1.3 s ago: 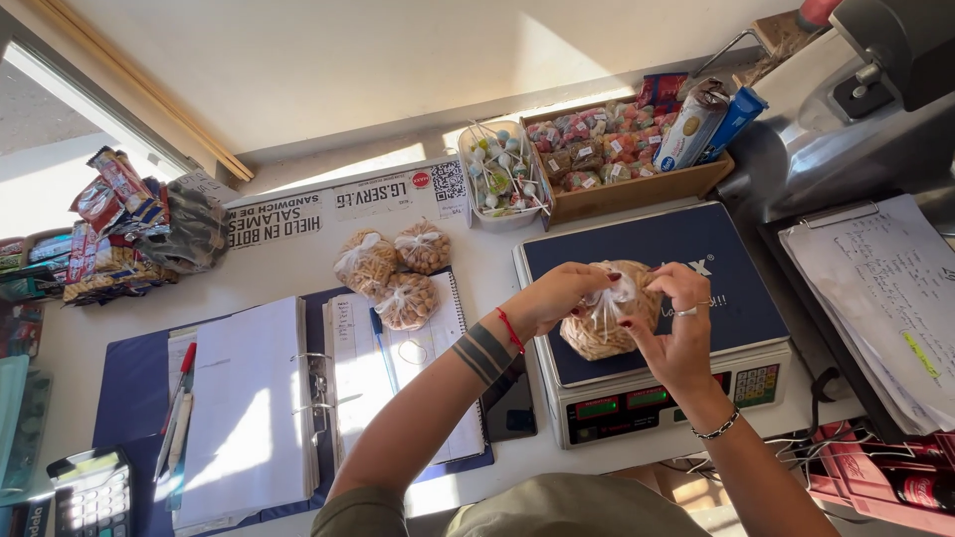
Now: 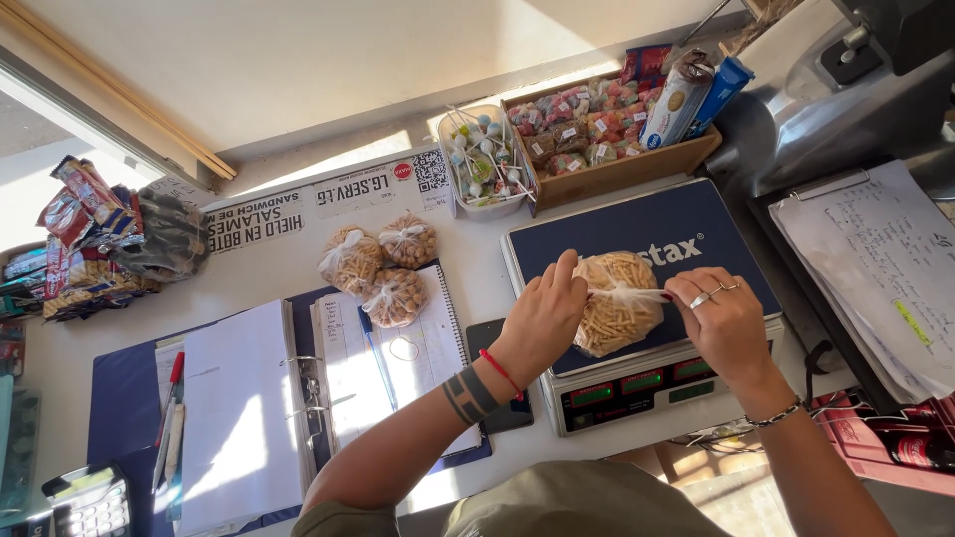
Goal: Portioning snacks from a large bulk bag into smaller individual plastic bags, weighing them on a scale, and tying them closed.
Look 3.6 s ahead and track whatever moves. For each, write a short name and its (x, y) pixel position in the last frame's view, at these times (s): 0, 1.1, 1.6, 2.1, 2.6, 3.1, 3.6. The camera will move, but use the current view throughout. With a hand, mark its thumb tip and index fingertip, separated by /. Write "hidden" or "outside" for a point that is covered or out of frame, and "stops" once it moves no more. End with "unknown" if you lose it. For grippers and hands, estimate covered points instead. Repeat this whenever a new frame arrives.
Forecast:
small clear bag of snack sticks: (613, 303) (624, 315) (631, 318) (592, 328) (612, 325) (600, 317) (346, 331)
left hand: (578, 299)/(571, 296) (614, 282)/(621, 272) (624, 283)/(632, 277) (618, 310)/(614, 306) (610, 298)/(612, 281) (594, 381)/(565, 287) (381, 368)/(319, 333)
right hand: (669, 294)/(665, 293) (654, 269)/(647, 272) (651, 264)/(646, 264) (622, 304)/(616, 270) (627, 305)/(636, 307) (636, 318)/(649, 286) (447, 367)/(442, 345)

